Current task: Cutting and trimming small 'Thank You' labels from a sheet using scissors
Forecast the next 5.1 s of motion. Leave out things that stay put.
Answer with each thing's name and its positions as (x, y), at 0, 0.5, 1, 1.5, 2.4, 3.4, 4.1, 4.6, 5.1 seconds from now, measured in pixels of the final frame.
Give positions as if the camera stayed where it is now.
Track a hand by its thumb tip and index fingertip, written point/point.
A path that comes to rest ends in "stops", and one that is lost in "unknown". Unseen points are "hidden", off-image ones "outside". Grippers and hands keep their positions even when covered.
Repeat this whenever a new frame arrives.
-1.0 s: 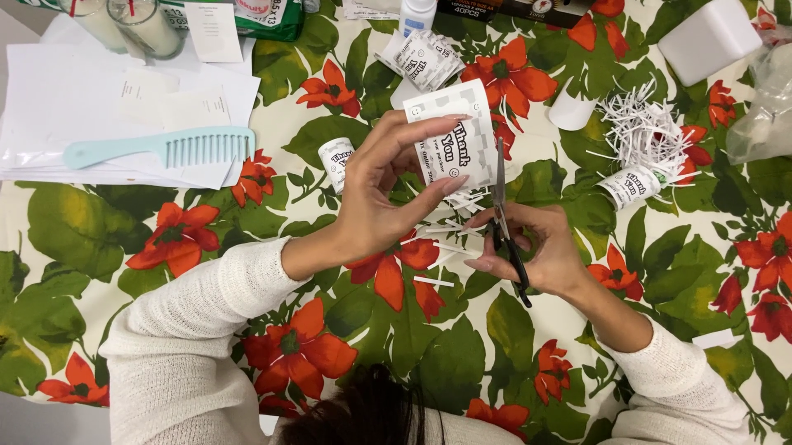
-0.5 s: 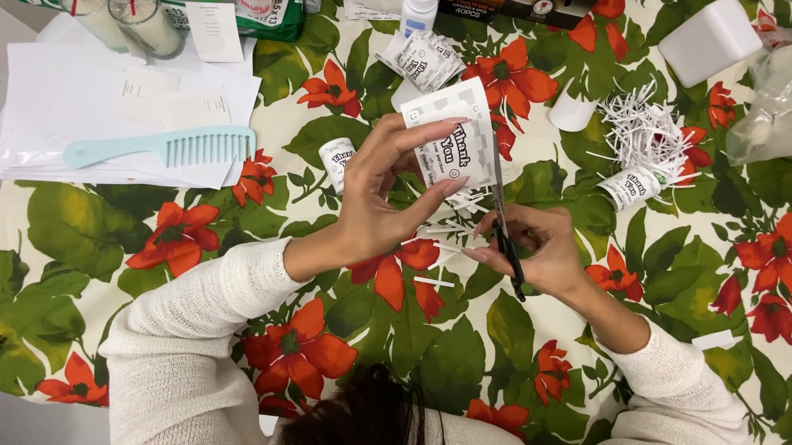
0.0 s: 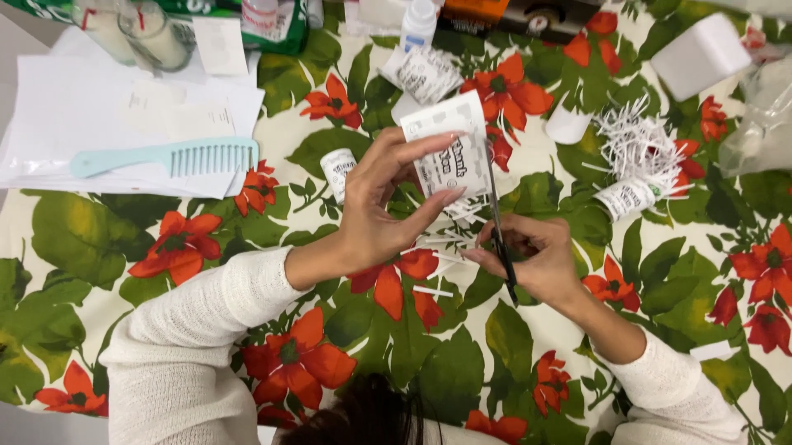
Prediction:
white printed Thank You label: (448, 148) (456, 158) (466, 175) (460, 168) (458, 169) (460, 170) (465, 174) (469, 180) (449, 161)
black-handled scissors: (497, 225) (500, 228) (504, 226) (502, 229) (502, 229) (502, 224) (501, 222) (503, 216) (540, 212)
left hand: (457, 189)/(442, 138) (464, 197)/(455, 143) (466, 209)/(466, 159) (459, 202)/(459, 150) (461, 201)/(463, 153) (463, 206)/(463, 156) (466, 210)/(469, 161) (466, 211)/(472, 164) (451, 177)/(456, 155)
right hand: (468, 252)/(482, 244) (468, 264)/(475, 244) (470, 259)/(474, 236) (469, 265)/(475, 240) (468, 261)/(474, 238) (472, 248)/(481, 240) (470, 251)/(481, 243) (471, 244)/(482, 240) (535, 268)/(504, 241)

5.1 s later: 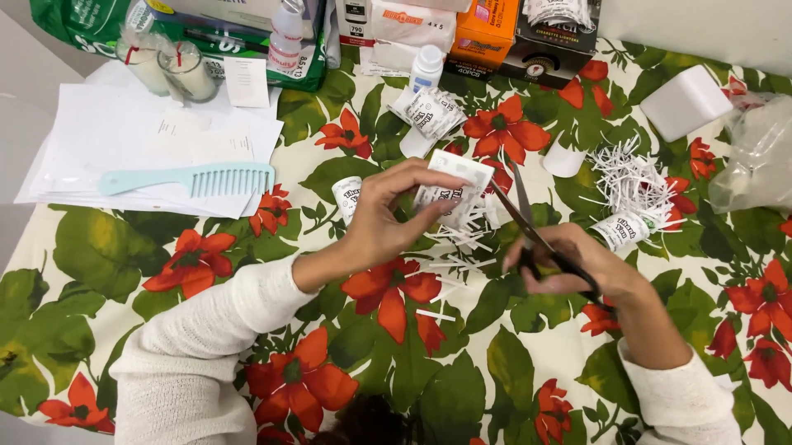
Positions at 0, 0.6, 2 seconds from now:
white printed Thank You label: (453, 190) (462, 214) (458, 213)
black-handled scissors: (537, 240) (535, 256) (525, 248)
left hand: (454, 205)/(459, 185) (460, 226)/(478, 211) (457, 229)/(476, 214)
right hand: (533, 292)/(504, 267) (523, 301)/(517, 277) (510, 293)/(515, 277)

